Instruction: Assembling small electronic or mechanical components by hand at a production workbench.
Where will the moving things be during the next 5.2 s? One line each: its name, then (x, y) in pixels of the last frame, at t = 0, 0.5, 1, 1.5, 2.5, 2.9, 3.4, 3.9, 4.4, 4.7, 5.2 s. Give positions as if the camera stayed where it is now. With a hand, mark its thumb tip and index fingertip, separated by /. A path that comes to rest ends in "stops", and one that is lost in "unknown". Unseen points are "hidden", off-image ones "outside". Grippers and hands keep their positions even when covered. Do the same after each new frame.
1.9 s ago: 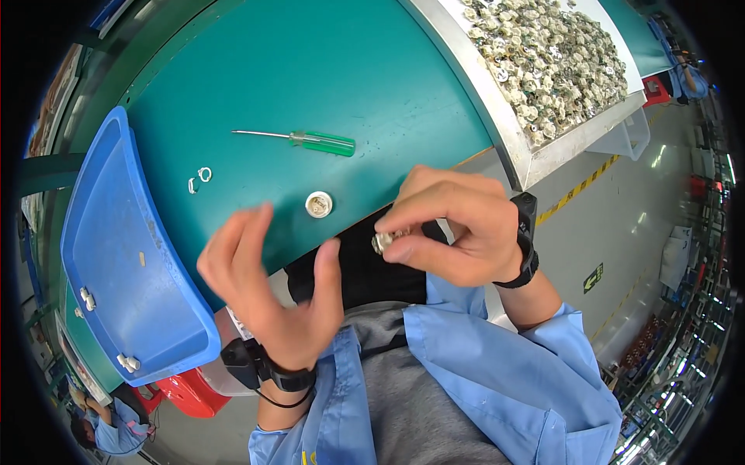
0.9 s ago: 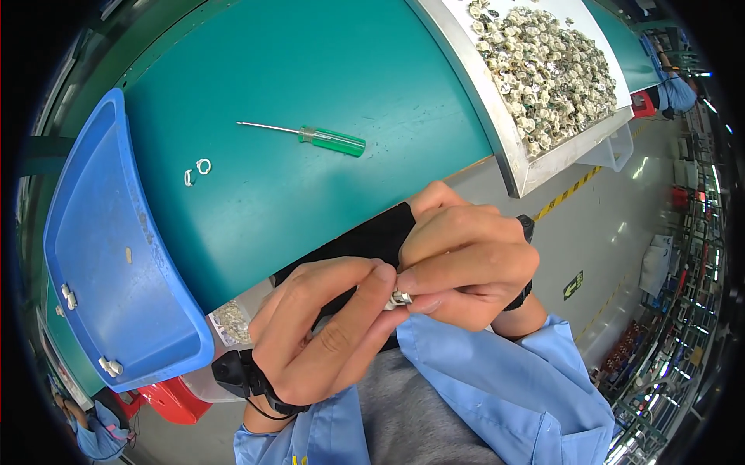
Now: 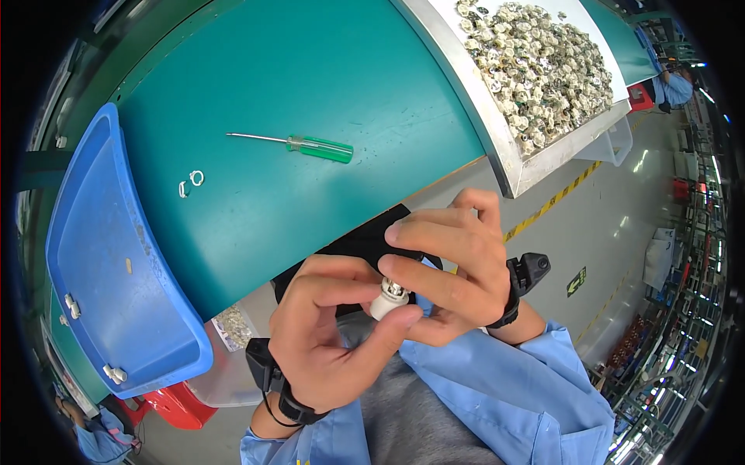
white cylindrical socket housing: (387, 305) (389, 310) (325, 274) (326, 271) (321, 271) (325, 272) (328, 274) (327, 278) (275, 340) outside outside
small metal and ceramic insert: (393, 288) (392, 300) (319, 264) (319, 263) (315, 262) (318, 263) (320, 264) (320, 266) (246, 322) outside outside
left hand: (414, 309)/(373, 285) (410, 315)/(404, 302) (320, 277)/(353, 276) (314, 271)/(344, 263) (312, 276)/(337, 264) (311, 276)/(336, 260) (310, 278)/(345, 270) (309, 277)/(346, 267) (281, 347)/(283, 323) outside outside
right hand: (381, 307)/(387, 267) (388, 316)/(380, 283) (333, 286)/(330, 246) (330, 282)/(331, 248) (324, 281)/(321, 259) (324, 283)/(316, 252) (324, 277)/(325, 250) (322, 280)/(325, 252) (417, 328)/(398, 301) (554, 119)/(553, 94) (533, 91)/(535, 80)

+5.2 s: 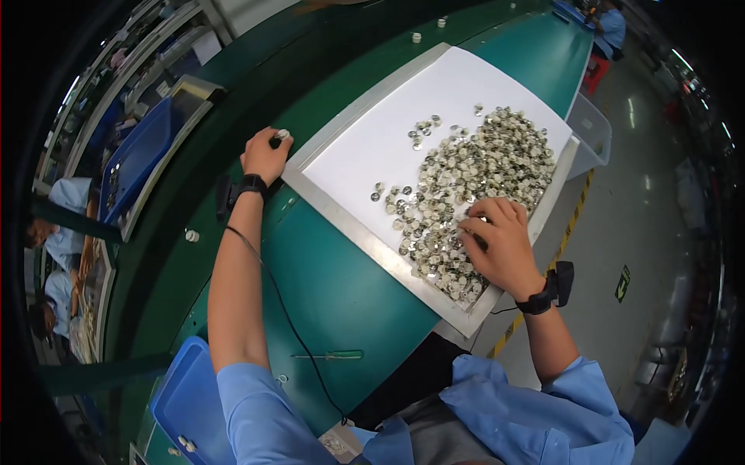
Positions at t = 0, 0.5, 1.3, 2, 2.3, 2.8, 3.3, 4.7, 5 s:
white cylindrical socket housing: (283, 135) (292, 161) (292, 161) hidden hidden hidden hidden hidden hidden
white cylindrical socket housing: hidden hidden hidden (371, 428) (382, 426) (396, 427) (403, 438) (410, 432) (409, 429)
small metal and ceramic insert: hidden hidden hidden (398, 416) (403, 425) (419, 419) (407, 438) (410, 429) (408, 423)
left hand: (290, 139)/(274, 130) (134, 339)/(124, 299) (190, 440)/(181, 434) (376, 425)/(378, 408) (389, 420)/(395, 406) (404, 430)/(397, 414) (404, 441)/(388, 426) (417, 434)/(398, 424) (417, 427)/(398, 416)
right hand: (467, 239)/(466, 228) (475, 226)/(473, 216) (465, 277)/(465, 255) (399, 415)/(380, 407) (404, 418)/(387, 416) (424, 414)/(413, 408) (417, 433)/(407, 435) (430, 437)/(418, 433) (414, 426)/(409, 422)

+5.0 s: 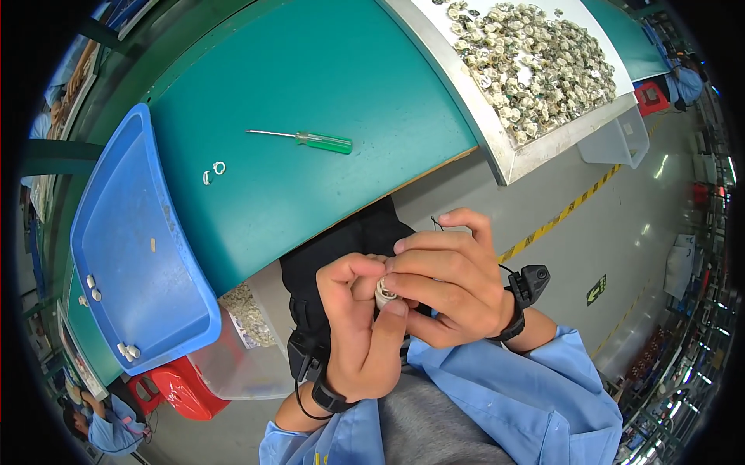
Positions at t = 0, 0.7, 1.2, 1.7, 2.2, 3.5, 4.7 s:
white cylindrical socket housing: (385, 298) (398, 296) (386, 285) (377, 274) (333, 252) stops
small metal and ceramic insert: (387, 286) (396, 282) (381, 275) (374, 264) (326, 243) stops
left hand: (396, 300)/(376, 265) (403, 306)/(382, 252) (369, 282)/(373, 250) (364, 269)/(400, 269) (319, 253)/(353, 250) (318, 250)/(356, 251) (325, 248)/(351, 244)
right hand: (392, 297)/(391, 282) (399, 295)/(402, 269) (387, 282)/(385, 263) (379, 277)/(375, 256) (347, 264)/(343, 234) (339, 264)/(336, 230) (341, 263)/(330, 231)

